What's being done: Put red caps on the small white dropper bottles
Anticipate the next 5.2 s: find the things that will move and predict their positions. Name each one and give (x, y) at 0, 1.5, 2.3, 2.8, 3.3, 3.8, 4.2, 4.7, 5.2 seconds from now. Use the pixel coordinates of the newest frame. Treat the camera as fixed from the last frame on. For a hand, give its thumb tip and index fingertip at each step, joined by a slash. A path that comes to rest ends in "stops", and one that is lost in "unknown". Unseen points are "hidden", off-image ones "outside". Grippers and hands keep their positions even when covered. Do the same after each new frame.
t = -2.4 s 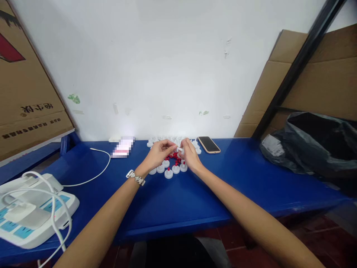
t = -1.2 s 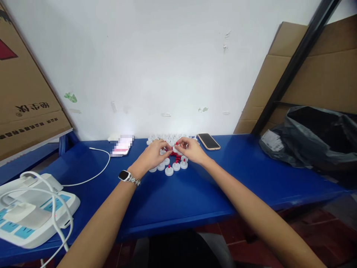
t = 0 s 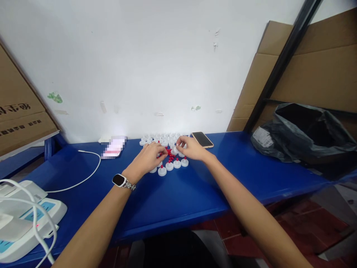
white dropper bottle top: hidden (174, 147) (176, 147) (173, 144) (180, 152) hidden hidden hidden hidden
small red cap: hidden (168, 148) (171, 145) (169, 139) hidden hidden hidden hidden hidden
left hand: (167, 154)/(167, 157) (169, 148)/(169, 149) (173, 145)/(171, 146) (170, 141)/(167, 143) (164, 157)/(164, 159) (165, 150)/(165, 151) (171, 154)/(172, 155) (173, 154)/(173, 156) (168, 146)/(165, 145)
right hand: (178, 147)/(178, 147) (174, 135)/(171, 145) (177, 132)/(173, 143) (176, 131)/(169, 141) (176, 147)/(177, 148) (176, 142)/(176, 142) (177, 134)/(174, 141) (179, 132)/(177, 144) (173, 138)/(174, 146)

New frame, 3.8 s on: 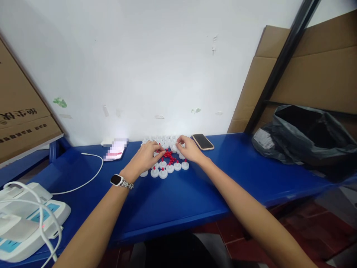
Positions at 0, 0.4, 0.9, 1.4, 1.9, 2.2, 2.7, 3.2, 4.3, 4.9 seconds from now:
white dropper bottle top: hidden hidden (181, 146) (175, 149) (177, 151) (177, 152) (177, 150) (175, 149) (178, 155) hidden
small red cap: hidden hidden hidden (167, 148) (170, 151) (172, 152) (173, 149) hidden (178, 151) hidden
left hand: (166, 152)/(166, 154) (172, 156)/(173, 158) (174, 157)/(174, 158) (169, 149)/(166, 147) (172, 152)/(168, 152) (173, 152)/(171, 153) (173, 149)/(171, 149) (166, 145)/(165, 148) (161, 161)/(161, 162) (164, 155)/(163, 157)
right hand: (177, 145)/(177, 145) (178, 137)/(175, 144) (180, 135)/(178, 147) (174, 141)/(175, 148) (173, 141)/(175, 148) (173, 141)/(175, 148) (173, 138)/(175, 147) (173, 148)/(176, 148) (178, 154)/(178, 154) (175, 147)/(177, 147)

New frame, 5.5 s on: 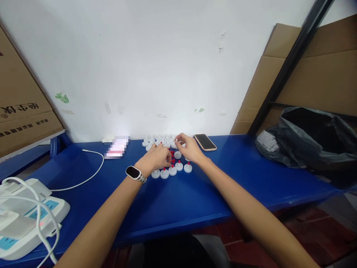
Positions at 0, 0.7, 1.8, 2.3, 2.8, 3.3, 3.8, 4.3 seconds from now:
white dropper bottle top: (180, 143) (177, 148) (179, 151) (180, 148) (177, 146) (182, 153) (182, 153) hidden
left hand: (171, 164)/(170, 165) (171, 147)/(171, 147) (175, 146)/(174, 145) (175, 146)/(174, 145) (173, 144)/(172, 144) (171, 160)/(171, 162) (174, 162)/(174, 164) (172, 155)/(171, 157)
right hand: (177, 143)/(175, 142) (176, 139)/(175, 151) (175, 140)/(178, 144) (177, 138)/(179, 142) (178, 133)/(174, 142) (180, 149)/(182, 149) (180, 154)/(183, 151) (177, 143)/(179, 142)

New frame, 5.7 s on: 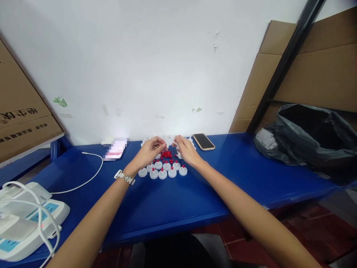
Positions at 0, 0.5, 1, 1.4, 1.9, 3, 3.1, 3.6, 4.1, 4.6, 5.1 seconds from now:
white dropper bottle top: hidden hidden hidden hidden hidden hidden hidden (180, 155) (179, 152) (190, 158) hidden
left hand: (167, 144)/(166, 145) (167, 148)/(167, 145) (170, 148)/(168, 148) (173, 150)/(169, 150) (172, 148)/(170, 148) (168, 149)/(168, 151) (169, 149)/(169, 151) (170, 150)/(169, 152) (170, 150)/(170, 152) (179, 147)/(178, 151) (170, 153)/(171, 154)
right hand: (177, 137)/(174, 146) (173, 140)/(172, 150) (174, 139)/(175, 147) (175, 138)/(175, 146) (174, 136)/(175, 145) (173, 151)/(176, 148) (177, 156)/(177, 153) (179, 159)/(179, 156) (178, 152)/(177, 150) (190, 157)/(191, 153) (182, 144)/(183, 144)

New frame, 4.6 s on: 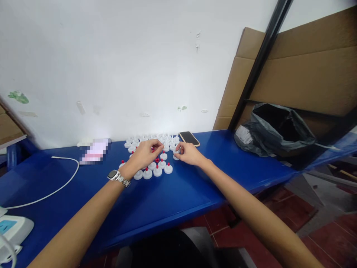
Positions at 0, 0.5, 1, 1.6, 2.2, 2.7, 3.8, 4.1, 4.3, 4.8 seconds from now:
white dropper bottle top: hidden (170, 143) (159, 146) (160, 146) (163, 149) (165, 149) (172, 150) (171, 157) stops
small red cap: hidden hidden hidden (153, 146) (157, 146) (161, 146) (170, 147) (172, 153) hidden hidden
left hand: (164, 146)/(164, 150) (156, 153)/(156, 154) (155, 158)/(157, 160) (154, 147)/(156, 147) (160, 146)/(159, 146) (162, 147)/(161, 148) (166, 142)/(166, 144) (170, 142)/(169, 146) (171, 142)/(170, 145) (164, 140)/(165, 143)
right hand: (176, 155)/(177, 151) (167, 142)/(168, 143) (155, 145)/(154, 146) (162, 142)/(158, 142) (166, 138)/(164, 144) (168, 137)/(165, 144) (170, 150)/(171, 149) (171, 157)/(171, 157) (173, 155)/(172, 152) (175, 146)/(175, 146)

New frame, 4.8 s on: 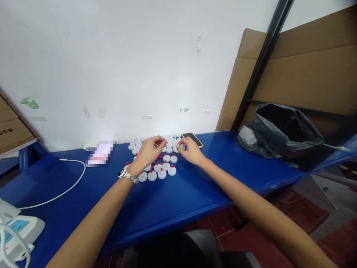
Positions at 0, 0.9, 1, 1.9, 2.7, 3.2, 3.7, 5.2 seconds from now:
white dropper bottle top: (181, 146) (166, 148) (166, 148) (166, 152) (157, 150) (161, 151) (161, 150) hidden
white dropper bottle top: hidden hidden hidden hidden hidden hidden (171, 143) (165, 149)
small red cap: hidden hidden hidden (161, 150) (153, 146) (162, 147) (161, 146) hidden
left hand: (168, 142)/(168, 145) (160, 157)/(159, 158) (159, 158)/(158, 159) (163, 150)/(161, 151) (156, 144)/(156, 146) (155, 148)/(156, 151) (157, 151)/(158, 154) (160, 145)/(159, 147)
right hand: (178, 147)/(178, 147) (164, 148)/(163, 147) (163, 148)/(163, 148) (169, 141)/(167, 149) (156, 147)/(156, 149) (164, 150)/(163, 150) (168, 145)/(169, 144) (166, 141)/(165, 150)

